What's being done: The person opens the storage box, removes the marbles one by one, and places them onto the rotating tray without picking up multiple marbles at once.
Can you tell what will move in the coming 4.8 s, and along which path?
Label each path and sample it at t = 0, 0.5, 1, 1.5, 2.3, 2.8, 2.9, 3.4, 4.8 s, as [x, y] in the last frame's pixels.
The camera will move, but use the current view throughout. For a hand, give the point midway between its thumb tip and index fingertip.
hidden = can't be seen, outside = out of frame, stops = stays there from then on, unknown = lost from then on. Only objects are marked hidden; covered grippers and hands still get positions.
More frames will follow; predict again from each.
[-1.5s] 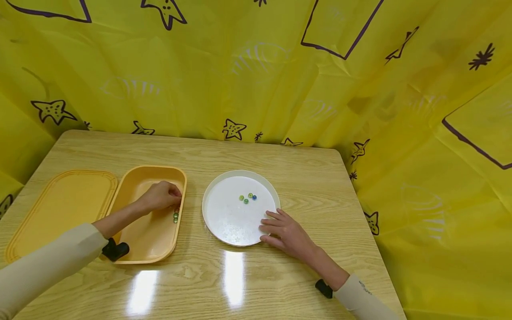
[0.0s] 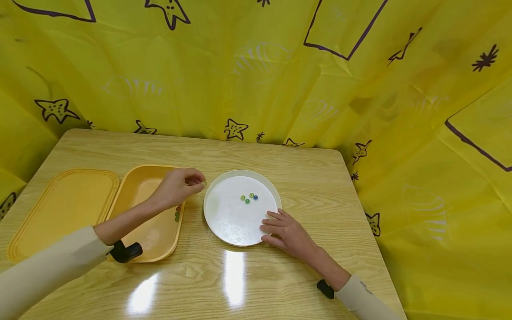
light green glass marble: [204, 184] [223, 194] [236, 199] [240, 200] stops
left hand: [207, 185] [226, 195] [238, 200] [243, 199] [243, 202] [243, 204] [243, 204] [240, 200] [185, 189]

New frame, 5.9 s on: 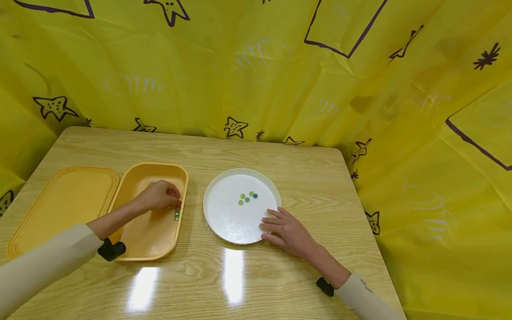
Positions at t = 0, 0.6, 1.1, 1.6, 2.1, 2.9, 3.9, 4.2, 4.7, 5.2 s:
red-orange glass marble: [178, 203] [179, 202] [179, 202] [177, 191] [179, 181] [208, 182] [237, 192] [240, 193] stops
left hand: [182, 202] [183, 203] [183, 201] [181, 192] [182, 183] [211, 184] [241, 195] stops

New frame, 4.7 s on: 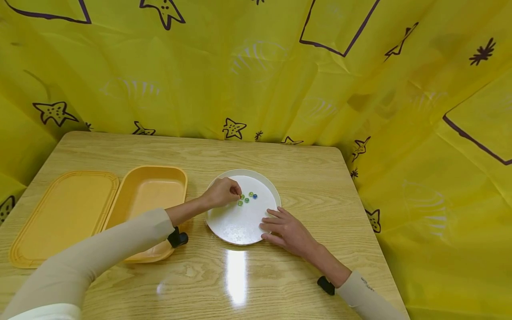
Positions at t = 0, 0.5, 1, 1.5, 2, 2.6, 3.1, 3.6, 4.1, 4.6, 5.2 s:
left hand: [243, 198] [242, 198] [242, 199] [242, 199] [240, 196] [229, 188] [199, 182] [178, 195] [178, 205] [179, 209] [181, 212]

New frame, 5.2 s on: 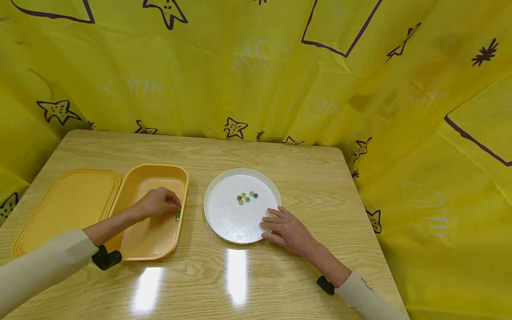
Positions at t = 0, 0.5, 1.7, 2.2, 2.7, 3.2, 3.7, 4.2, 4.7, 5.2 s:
amber-brown glass marble: [179, 209] [179, 208] [188, 190] [207, 191] [223, 193] [235, 191] [238, 191] stops
left hand: [182, 211] [182, 210] [191, 191] [210, 193] [227, 195] [238, 193] [241, 192] stops

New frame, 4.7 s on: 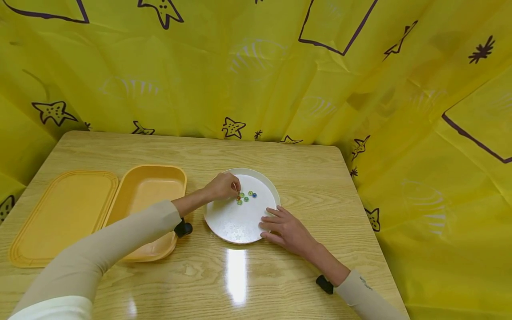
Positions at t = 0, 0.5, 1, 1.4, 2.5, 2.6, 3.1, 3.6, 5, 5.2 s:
left hand: [241, 193] [241, 194] [236, 186] [223, 181] [182, 194] [182, 197] [180, 209] [179, 213] [179, 214] [178, 208]

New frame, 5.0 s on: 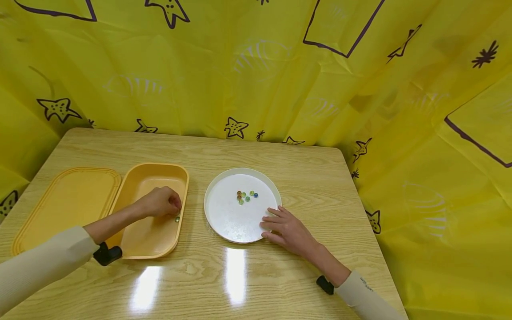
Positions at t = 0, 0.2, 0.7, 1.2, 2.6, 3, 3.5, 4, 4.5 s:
green glass marble: [178, 212] [178, 205] [180, 185] [198, 179] [237, 190] stops
left hand: [181, 212] [180, 206] [183, 187] [201, 180] [240, 190] [239, 192] [239, 194] [239, 193] [236, 188]

